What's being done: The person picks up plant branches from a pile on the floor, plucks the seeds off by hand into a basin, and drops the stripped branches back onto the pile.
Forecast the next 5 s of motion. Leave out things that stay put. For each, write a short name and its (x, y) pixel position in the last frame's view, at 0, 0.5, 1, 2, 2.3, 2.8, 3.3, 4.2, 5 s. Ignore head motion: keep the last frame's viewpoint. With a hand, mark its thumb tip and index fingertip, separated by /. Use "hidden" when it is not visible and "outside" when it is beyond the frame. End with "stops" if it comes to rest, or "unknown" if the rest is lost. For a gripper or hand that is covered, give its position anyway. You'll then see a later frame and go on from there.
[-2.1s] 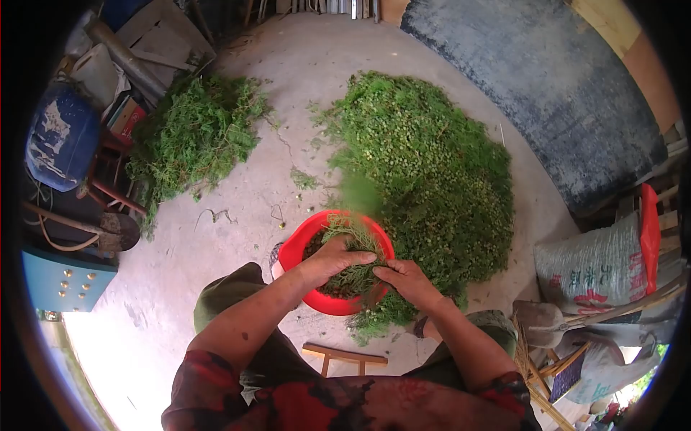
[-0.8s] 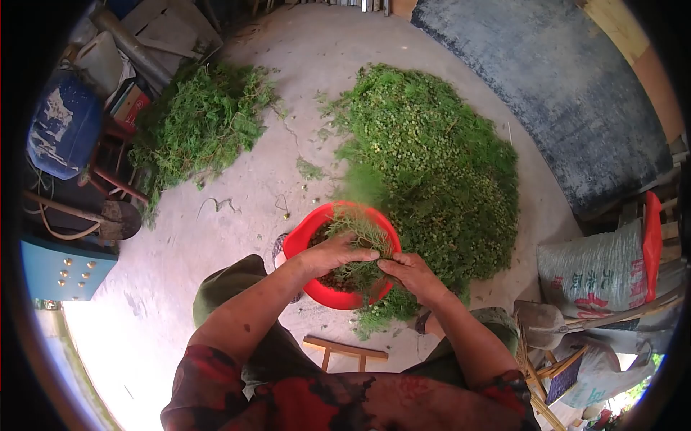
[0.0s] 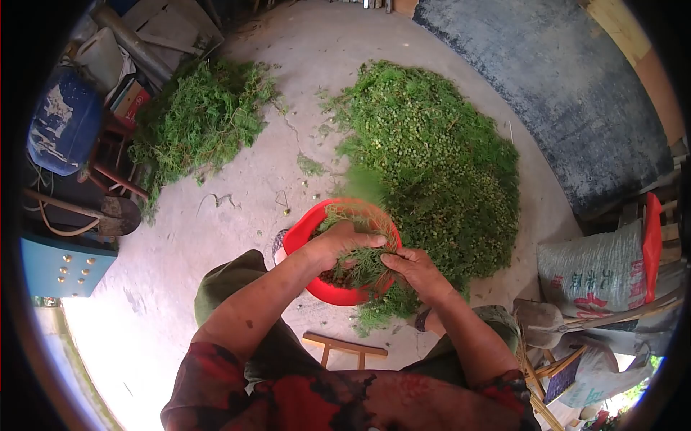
green cypress branch: (364, 253) (391, 225) (423, 216) (401, 214) (402, 212) (437, 205) (420, 208) (413, 209) (419, 200)
left hand: (387, 236)/(382, 235) (373, 250)/(377, 232) (340, 233)/(336, 227) (370, 227)/(368, 213) (393, 261)/(395, 254) (375, 245)/(372, 248) (391, 250)/(389, 246) (391, 258)/(383, 257) (403, 266)/(401, 260)
right hand: (385, 257)/(378, 261) (406, 238)/(401, 247) (436, 229)/(434, 240) (419, 225)/(415, 238) (417, 225)/(411, 235) (463, 210)/(460, 221) (438, 216)/(434, 227) (400, 233)/(401, 238) (425, 224)/(427, 222)

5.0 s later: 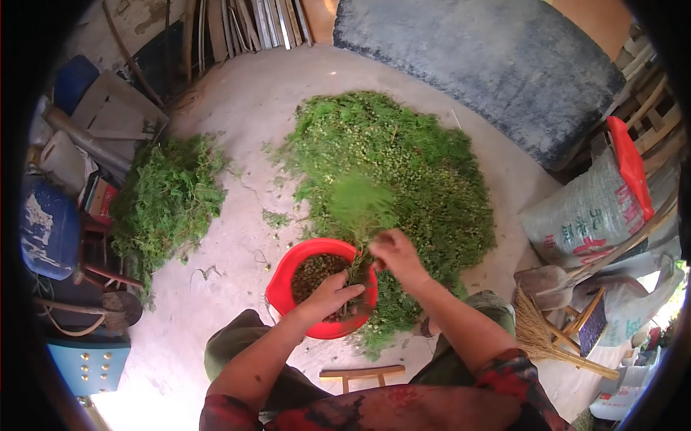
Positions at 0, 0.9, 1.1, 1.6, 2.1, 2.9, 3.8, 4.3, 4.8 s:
green cypress branch: (362, 224) (371, 238) (311, 236) hidden hidden hidden hidden hidden hidden
green cypress branch: hidden hidden hidden hidden hidden hidden (425, 211) (392, 223) (364, 222)
left hand: (365, 288)/(364, 283) (342, 286)/(341, 287) (304, 256)/(315, 255) (290, 235)/(299, 231) (322, 239)/(325, 238) (338, 250)/(341, 252) (367, 266)/(362, 256) (368, 262)/(362, 227) (360, 247)/(358, 246)
right hand: (373, 244)/(378, 241) (371, 249)/(374, 260) (375, 250)/(378, 255) (440, 237)/(437, 239) (442, 282)/(441, 288) (426, 290)/(431, 291) (457, 219)/(446, 211) (426, 224)/(408, 233) (442, 199)/(439, 200)

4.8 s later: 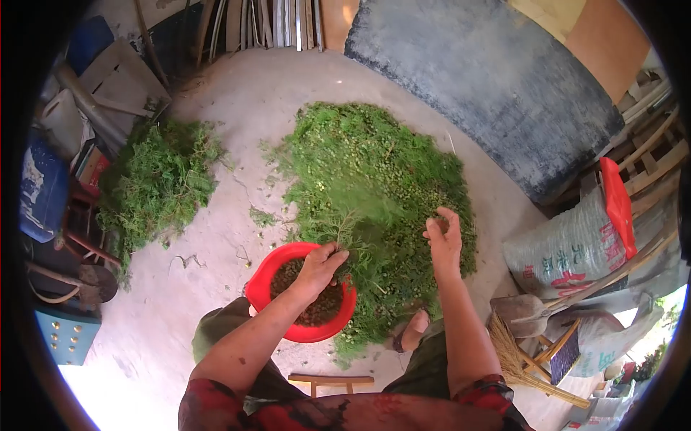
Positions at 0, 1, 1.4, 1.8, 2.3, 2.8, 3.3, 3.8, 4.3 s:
green cypress branch: (354, 232) (363, 232) (372, 238) (361, 242) (200, 159) hidden hidden hidden hidden
green cypress branch with long stem: hidden hidden hidden hidden hidden (358, 252) (379, 216) (341, 197) (356, 221)
left hand: (347, 255)/(345, 255) (330, 254)/(336, 243) (354, 277)/(356, 273) (348, 285)/(351, 277) (173, 186)/(184, 183) (273, 210)/(280, 211) (276, 216)/(281, 222) (350, 245)/(352, 246) (369, 264)/(368, 261)
right hand: (432, 219)/(428, 219) (368, 251)/(360, 252) (373, 244)/(363, 240) (367, 250)/(360, 240) (395, 265)/(394, 268) (369, 290)/(376, 283) (417, 226)/(408, 238) (391, 248)/(387, 259) (369, 251)/(361, 251)

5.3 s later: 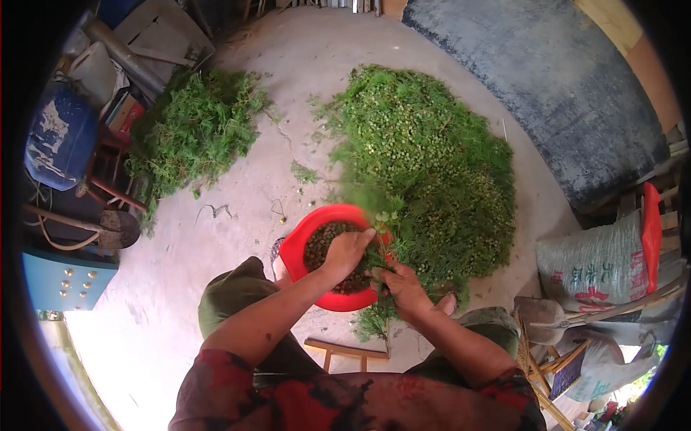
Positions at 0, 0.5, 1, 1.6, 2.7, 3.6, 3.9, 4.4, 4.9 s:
green cypress branch with long stem: (380, 239) (372, 261) (361, 264) (359, 263) (379, 242) (373, 245) (382, 242) (382, 235) (385, 237)
left hand: (373, 237)/(362, 243) (386, 249)/(367, 222) (368, 231)/(363, 228) (336, 209)/(329, 215) (337, 211)/(333, 217) (324, 230)/(324, 220) (378, 243)/(372, 238) (356, 227)/(354, 221) (372, 264)/(368, 248)
right hand: (376, 270)/(371, 266) (367, 286)/(366, 289) (363, 289)/(363, 282) (375, 298)/(374, 292) (400, 269)/(396, 269) (401, 270)/(397, 268) (399, 261)/(396, 259) stops

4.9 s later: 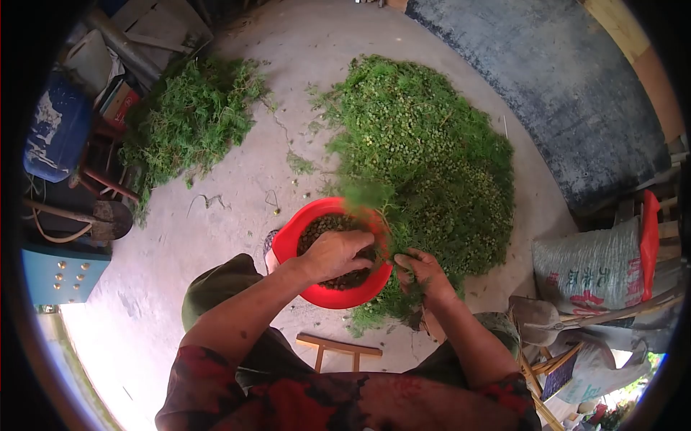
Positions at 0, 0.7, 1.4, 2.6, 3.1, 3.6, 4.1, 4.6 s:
green cypress branch with long stem: (383, 235) (381, 239) (376, 241) (414, 218) (386, 196) hidden hidden hidden
left hand: (369, 263)/(365, 246) (362, 252)/(365, 245) (355, 223)/(360, 208) (409, 271)/(407, 251) (358, 210)/(360, 216) (340, 173)/(344, 172) (362, 184)/(362, 189) (371, 208)/(372, 212)
right hand: (399, 257)/(393, 256) (395, 260)/(391, 261) (394, 275)/(396, 269) (418, 234)/(412, 230) (418, 230)/(409, 233) (436, 267)/(434, 267) (417, 250)/(419, 239) (459, 226)/(452, 225)

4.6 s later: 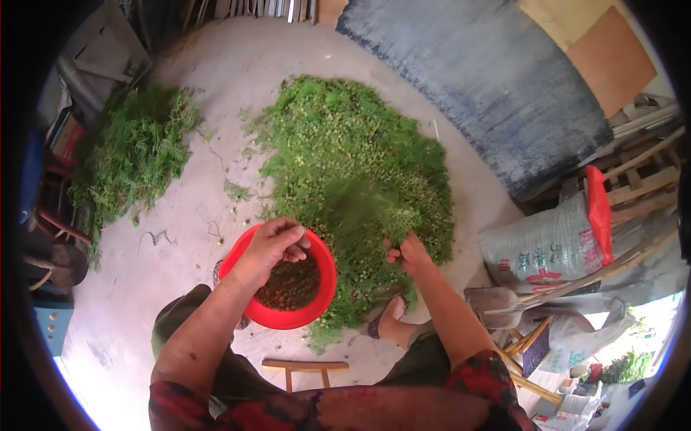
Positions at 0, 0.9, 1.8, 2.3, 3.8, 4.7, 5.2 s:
small green cypress sprig: (387, 218) (326, 253) (314, 282) (335, 254) hidden hidden hidden
left hand: (300, 228)/(302, 231) (317, 272)/(318, 254) (310, 273)/(317, 246) (265, 257)/(268, 234) (257, 186)/(266, 191) (276, 197)/(282, 203) (287, 212)/(290, 215)
right hand: (393, 232)/(386, 232) (331, 264)/(344, 266) (331, 292)/(324, 290) (363, 248)/(362, 262) (327, 261)/(338, 250) (316, 261)/(321, 250) (370, 231)/(370, 232)

